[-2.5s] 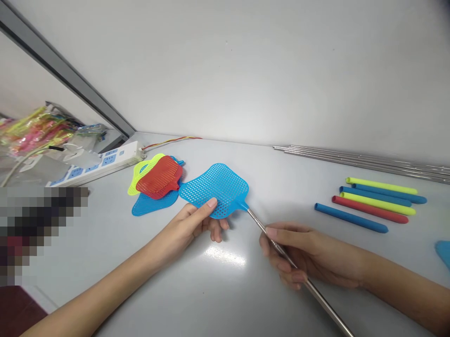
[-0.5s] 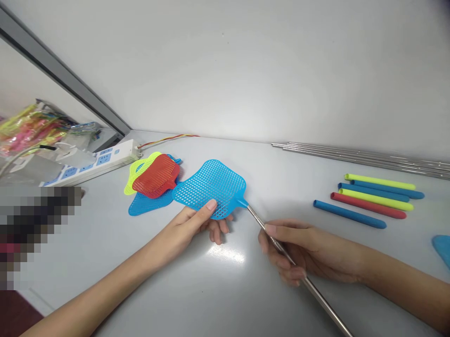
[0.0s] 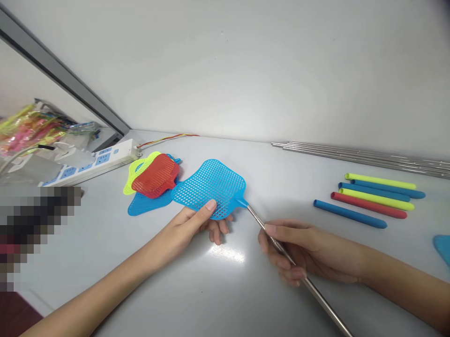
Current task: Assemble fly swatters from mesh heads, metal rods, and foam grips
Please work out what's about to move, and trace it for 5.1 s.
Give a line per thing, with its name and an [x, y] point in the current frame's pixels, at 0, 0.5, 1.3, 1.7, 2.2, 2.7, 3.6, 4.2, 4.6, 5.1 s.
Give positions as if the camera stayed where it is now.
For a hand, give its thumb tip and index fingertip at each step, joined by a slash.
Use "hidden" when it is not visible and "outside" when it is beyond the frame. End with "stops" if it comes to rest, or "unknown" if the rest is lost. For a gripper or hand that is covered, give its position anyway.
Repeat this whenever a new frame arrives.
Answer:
telescopic metal rod: [300, 271] [300, 271] [303, 274] [303, 274] [303, 275] [305, 277] [305, 276] [305, 276] [305, 276] [308, 279]
left hand: [215, 204]/[231, 220] [217, 204]/[232, 219] [216, 206]/[230, 226] [217, 207]/[223, 241] [214, 210]/[230, 231] [216, 211]/[230, 229] [218, 214]/[229, 233] [219, 212]/[230, 233] [218, 213]/[231, 231] [218, 213]/[232, 223]

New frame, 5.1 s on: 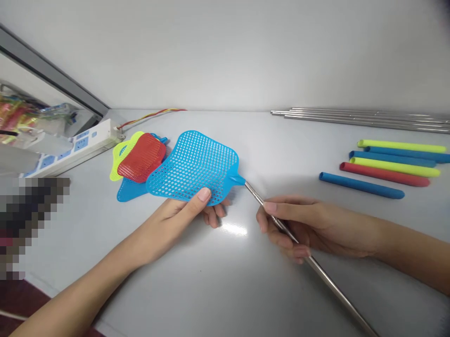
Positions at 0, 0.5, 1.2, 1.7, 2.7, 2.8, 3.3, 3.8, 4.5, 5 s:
blue mesh swatter head: [195, 169] [195, 169] [194, 169] [194, 169] [193, 169] [193, 170] [193, 169] [192, 170] [184, 171] [185, 176]
telescopic metal rod: [311, 259] [309, 258] [309, 258] [310, 259] [310, 257] [310, 257] [310, 255] [309, 255] [314, 248] [317, 243]
left hand: [208, 194]/[226, 204] [207, 195]/[226, 206] [209, 196]/[226, 206] [210, 196]/[227, 206] [208, 197]/[224, 209] [209, 197]/[224, 208] [208, 201]/[225, 207] [206, 202]/[223, 208] [213, 207]/[220, 229] [198, 191]/[229, 227]

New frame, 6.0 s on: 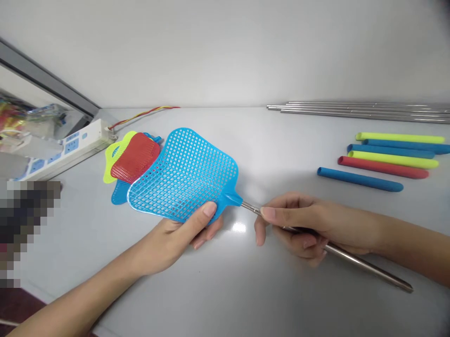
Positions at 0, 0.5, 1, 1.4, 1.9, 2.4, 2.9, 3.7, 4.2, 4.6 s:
left hand: [217, 206]/[206, 244] [214, 208]/[207, 245] [213, 207]/[217, 239] [217, 207]/[224, 231] [216, 215]/[217, 237] [215, 214]/[210, 242] [218, 213]/[214, 242] [215, 219]/[228, 229] [215, 217]/[232, 223] [216, 214]/[228, 230]
right hand: [264, 211]/[266, 245] [264, 204]/[247, 230] [262, 204]/[255, 235] [263, 205]/[261, 241] [263, 204]/[263, 239] [264, 205]/[257, 238] [264, 206]/[259, 237] [264, 206]/[258, 239] [263, 205]/[258, 237] [263, 208]/[259, 235]

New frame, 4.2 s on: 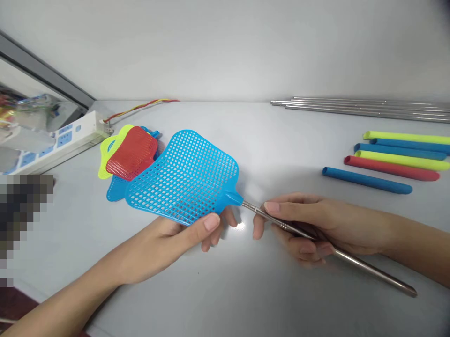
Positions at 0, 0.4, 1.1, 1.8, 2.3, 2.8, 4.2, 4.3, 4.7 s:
blue mesh swatter head: [186, 181] [184, 181] [182, 180] [181, 139] [162, 161] [156, 163] [171, 176] stops
telescopic metal rod: [329, 248] [337, 250] [342, 254] [307, 241] [307, 234] [309, 232] [323, 235] [325, 236] [330, 237]
left hand: [215, 218]/[232, 223] [217, 214]/[228, 230] [217, 215]/[229, 249] [193, 183]/[214, 189] [147, 156]/[153, 137] [130, 149]/[148, 125] [161, 166]/[166, 149] [162, 167]/[166, 149] [165, 167]/[170, 149]
right hand: [266, 206]/[261, 240] [267, 209]/[262, 237] [262, 210]/[262, 237] [267, 205]/[258, 238] [270, 211]/[258, 243] [272, 213]/[259, 244] [270, 211]/[267, 243] [269, 210]/[268, 244] [270, 210]/[272, 246]

